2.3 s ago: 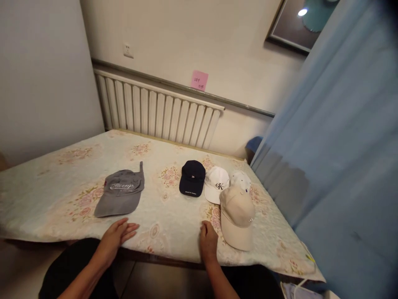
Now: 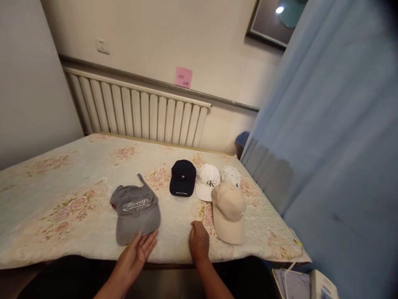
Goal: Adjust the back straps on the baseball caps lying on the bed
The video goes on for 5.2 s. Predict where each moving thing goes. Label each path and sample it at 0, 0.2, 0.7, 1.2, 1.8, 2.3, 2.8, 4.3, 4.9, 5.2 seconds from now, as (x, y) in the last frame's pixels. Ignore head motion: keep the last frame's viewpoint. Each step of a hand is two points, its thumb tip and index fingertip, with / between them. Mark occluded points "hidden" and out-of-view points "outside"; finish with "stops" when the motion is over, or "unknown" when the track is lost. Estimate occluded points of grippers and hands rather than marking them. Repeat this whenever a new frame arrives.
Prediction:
gray baseball cap: (136, 212) (154, 216) (156, 216) (156, 216) (156, 216) (156, 216) (156, 216) (152, 211) (144, 199) (152, 201)
left hand: (147, 233)/(147, 229) (164, 237)/(167, 234) (154, 249)/(154, 256) (150, 244)/(148, 240) (145, 238)/(145, 235) (146, 237)/(145, 235) (142, 235)/(142, 232) (143, 201)/(147, 198) (134, 190)/(142, 190) (132, 189)/(138, 188)
right hand: (196, 229)/(191, 225) (196, 229)/(191, 225) (196, 229)/(191, 225) (196, 229)/(191, 225) (196, 229)/(191, 225) (196, 229)/(191, 226) (196, 229)/(192, 226) (192, 230)/(191, 222) (182, 218)/(180, 212) (187, 205)/(191, 199)

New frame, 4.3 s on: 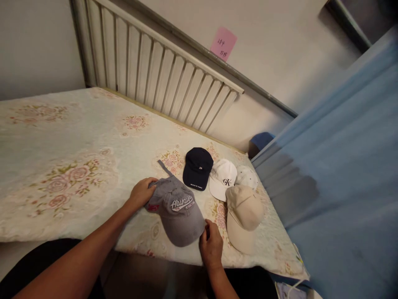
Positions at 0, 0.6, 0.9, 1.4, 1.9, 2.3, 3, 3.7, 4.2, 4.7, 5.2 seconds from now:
gray baseball cap: (176, 208) (176, 198) (184, 201) (181, 204) (180, 209) (179, 211) (172, 209) (171, 212) (167, 214) (166, 215) (164, 220)
left hand: (156, 186)/(159, 182) (149, 173)/(156, 174) (148, 172)/(153, 170) (161, 190)/(161, 187) (158, 189)/(158, 193) (157, 189)/(158, 190) (161, 188)/(163, 188) (161, 198)/(169, 185) (160, 192)/(163, 194) (158, 187)/(158, 191) (161, 193)/(159, 195)
right hand: (207, 230)/(205, 221) (204, 220)/(201, 211) (216, 210)/(216, 199) (219, 213)/(219, 206) (216, 216)/(213, 212) (212, 222)/(212, 220) (171, 214)/(164, 209) (174, 215)/(168, 206) (170, 216)/(166, 222) (177, 234)/(169, 228) (177, 242)/(170, 245)

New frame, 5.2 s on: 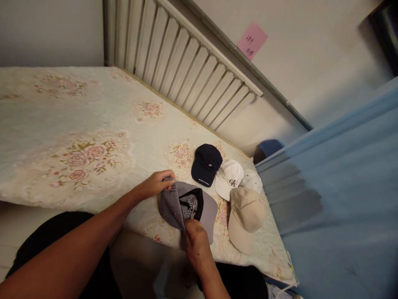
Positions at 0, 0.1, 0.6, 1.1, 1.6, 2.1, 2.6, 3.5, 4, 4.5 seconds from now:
right hand: (185, 231)/(179, 232) (183, 230)/(179, 227) (183, 197)/(183, 192) (190, 184)/(191, 179) (190, 186)/(191, 179) (193, 193)/(195, 185) (190, 194)/(189, 187) (187, 190)/(184, 181) (182, 194)/(180, 183) (179, 198)/(176, 186)

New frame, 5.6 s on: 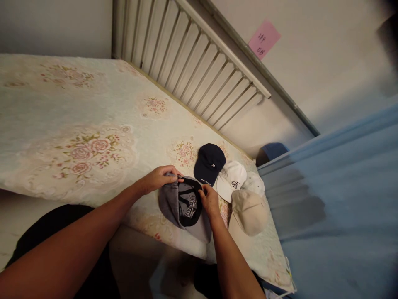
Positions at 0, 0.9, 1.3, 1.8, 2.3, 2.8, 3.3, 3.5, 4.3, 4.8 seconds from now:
left hand: (179, 177)/(176, 179) (179, 178)/(176, 179) (178, 178)/(175, 178) (178, 177)/(175, 178) (177, 177)/(175, 177) (177, 177)/(175, 178) (179, 180)/(175, 181) (181, 185)/(177, 186) stops
right hand: (201, 190)/(200, 189) (187, 201)/(183, 194) (190, 205)/(185, 198) (182, 207)/(176, 200) unknown

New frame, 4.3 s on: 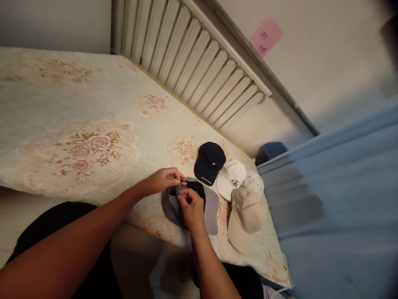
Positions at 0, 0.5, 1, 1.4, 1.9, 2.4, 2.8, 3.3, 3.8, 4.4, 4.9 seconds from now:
left hand: (181, 182)/(178, 182) (180, 184)/(177, 182) (179, 186)/(178, 183) (180, 187)/(180, 183) (180, 184)/(179, 179) (181, 183)/(181, 181) (180, 183)/(178, 181) (181, 185)/(179, 185) (181, 187)/(182, 185) (181, 197)/(186, 195) (180, 197)/(185, 193)
right hand: (181, 195)/(178, 196) (182, 202)/(184, 205) (178, 196)/(177, 192) (179, 196)/(178, 194) (184, 194)/(186, 195) (191, 192)/(188, 194) (188, 193)/(186, 192) (188, 192)/(185, 188) (190, 191)/(188, 189) stops

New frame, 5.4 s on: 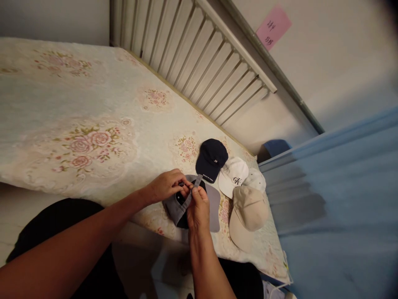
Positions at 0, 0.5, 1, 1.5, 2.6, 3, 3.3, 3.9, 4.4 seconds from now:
gray baseball cap: (189, 203) (189, 203) (191, 203) (189, 210) (201, 223) stops
left hand: (183, 188)/(187, 186) (180, 187)/(184, 184) (182, 215)/(188, 215) (180, 237)/(186, 233) (187, 239)/(185, 228) (183, 243)/(189, 234) (190, 241)/(193, 232) (198, 240)/(199, 231) (202, 244)/(201, 233)
right hand: (194, 187)/(193, 189) (199, 187)/(199, 190) (201, 191)/(202, 197) (201, 197)/(198, 200) (229, 230)/(225, 235) (218, 229)/(213, 233) (216, 234)/(212, 237) (210, 232)/(206, 233) (208, 235)/(204, 237)

